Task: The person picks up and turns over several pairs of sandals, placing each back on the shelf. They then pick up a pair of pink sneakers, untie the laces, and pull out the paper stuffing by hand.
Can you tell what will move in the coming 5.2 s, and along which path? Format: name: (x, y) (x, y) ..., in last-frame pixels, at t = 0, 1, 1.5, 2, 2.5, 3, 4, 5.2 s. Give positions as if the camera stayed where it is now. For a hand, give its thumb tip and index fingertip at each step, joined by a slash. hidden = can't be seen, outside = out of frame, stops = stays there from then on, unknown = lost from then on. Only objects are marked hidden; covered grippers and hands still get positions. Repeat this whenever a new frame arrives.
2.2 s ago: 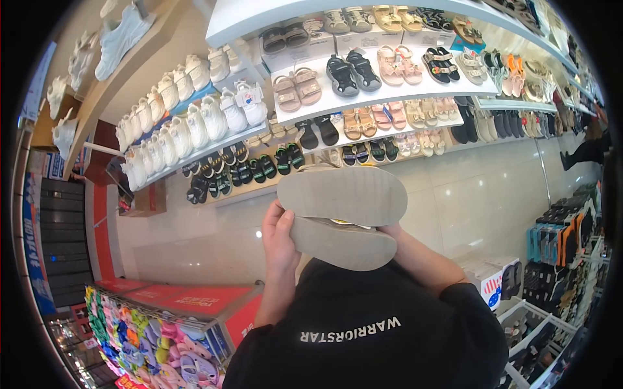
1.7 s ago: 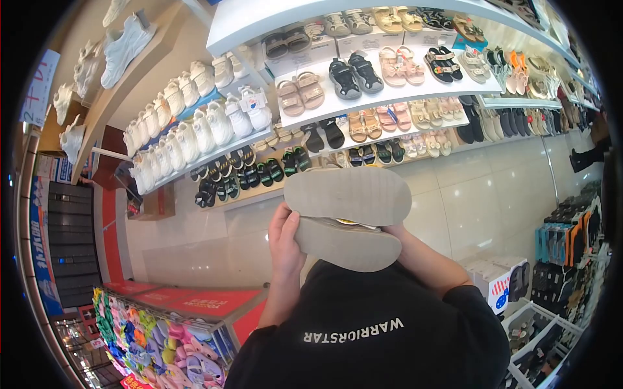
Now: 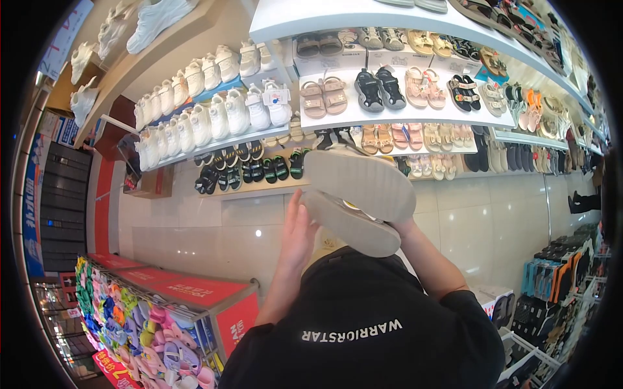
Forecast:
pair of taupe sandals with yellow tabs: (356, 201) (347, 205) (315, 76) outside outside outside outside outside
left hand: (301, 205)/(307, 191) (309, 227)/(336, 209) (295, 268)/(315, 186) (251, 231)/(252, 186) (237, 146)/(244, 109) (310, 11)/outside (306, 8)/outside (301, 6)/outside
right hand: (372, 193)/(366, 175) (345, 241)/(351, 224) (318, 105)/(322, 87) outside outside outside (354, 51)/(352, 44) (317, 108)/(317, 94)

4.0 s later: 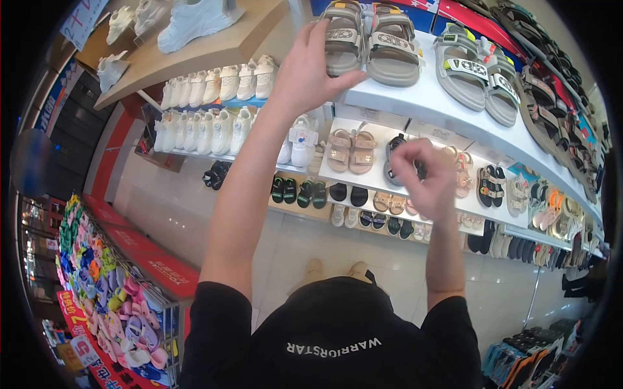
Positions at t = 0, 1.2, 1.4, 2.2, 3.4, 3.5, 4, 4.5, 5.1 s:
pair of dusty beige-pink strap sandals: (350, 151) (349, 150) (349, 150) (348, 153) (342, 231) (335, 231) (315, 236) (333, 239) (330, 234)
left hand: (361, 75)/(325, 20) (356, 70)/(324, 15) (359, 71)/(318, 19) (359, 87)/(301, 16) (325, 220)/(329, 213) (316, 219)/(320, 212) (289, 226)/(294, 219) (313, 226)/(318, 221) (312, 218)/(317, 216)
right hand: (394, 163)/(395, 154) (340, 163)/(345, 149) (341, 161)/(346, 151) (342, 166)/(348, 159) (375, 234)/(357, 218) (367, 231)/(348, 216) (344, 226)/(322, 216) (366, 235)/(346, 221) (364, 228)/(341, 215)

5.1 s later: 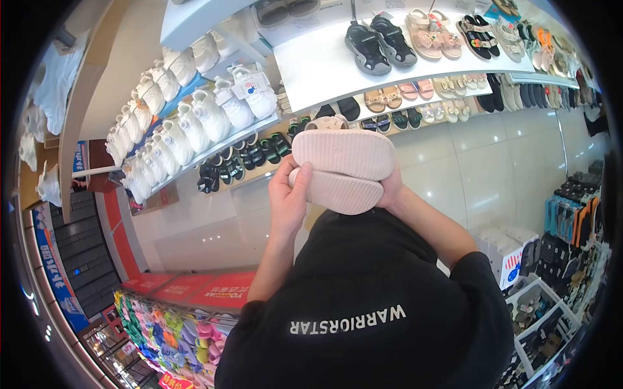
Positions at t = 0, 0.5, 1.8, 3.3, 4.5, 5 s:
pair of dusty beige-pink strap sandals: (341, 167) (346, 167) (347, 171) (305, 71) (313, 67) (313, 67)
left hand: (307, 165)/(311, 158) (312, 163)/(317, 154) (312, 171)/(318, 162) (270, 173)/(307, 154) (360, 220)/(379, 184) unknown
right hand: (375, 140)/(339, 141) (379, 140)/(346, 139) (380, 144)/(348, 142) (303, 82)/(312, 75) (355, 45)/(373, 32) (358, 46)/(376, 35)

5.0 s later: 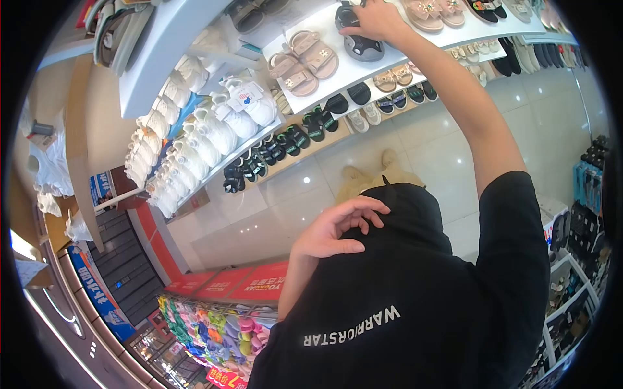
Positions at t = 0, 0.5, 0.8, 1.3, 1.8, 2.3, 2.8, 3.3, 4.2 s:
pair of black closed-toe sandals with grey soles: (364, 31) (368, 63) (363, 175) (355, 220) (381, 191) (411, 156) (424, 126) (404, 110) (377, 26)
right hand: (345, 34)/(363, 16) (365, 50)/(373, 49) (391, 147)/(356, 142) (370, 198)/(336, 195) unknown

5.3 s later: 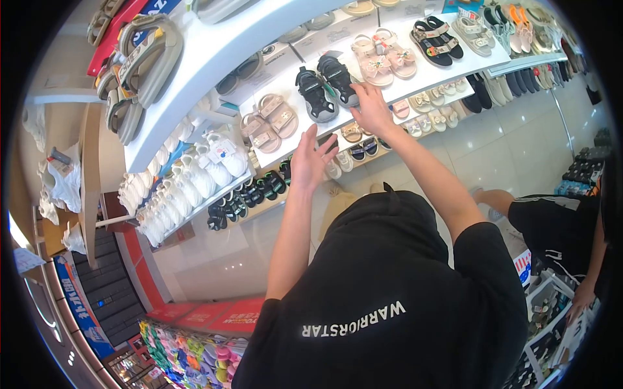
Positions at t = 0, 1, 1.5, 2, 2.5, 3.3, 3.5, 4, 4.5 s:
left hand: (303, 132)/(317, 126) (269, 144)/(263, 127) (265, 139)/(265, 125) (281, 135)/(270, 123) (307, 156)/(299, 142) (341, 221)/(341, 212) (339, 241)/(342, 224) (463, 371)/outside unknown
right hand: (354, 109)/(354, 85) (494, 263)/(446, 261) (522, 335)/(498, 367) (536, 290)/(522, 337) (394, 171)/(396, 146) (377, 214)/(382, 197) (386, 216)/(391, 200) (441, 161)/(440, 145) (397, 73)/(391, 51)

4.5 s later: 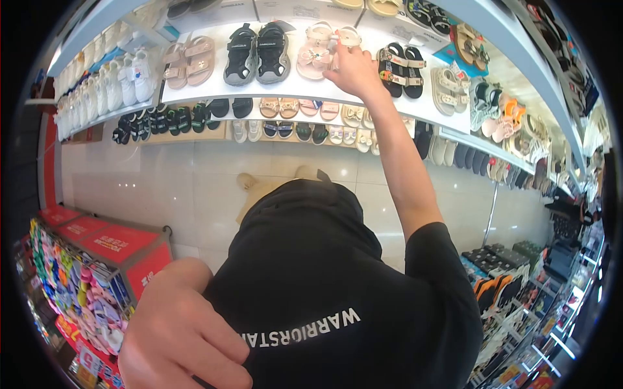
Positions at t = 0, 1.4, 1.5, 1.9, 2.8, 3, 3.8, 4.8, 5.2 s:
pair of light pink sandals with bows: (329, 52) (347, 141) (347, 138) (300, 152) (299, 145) (324, 130) (333, 130) stops
right hand: (326, 73)/(337, 50) (390, 131)/(355, 112) (390, 130)/(355, 111) (321, 181)/(327, 170) (307, 173)/(318, 163) (320, 142)/(317, 135) (340, 134)/(324, 130) (349, 137)/(323, 139) (335, 137)/(319, 142)

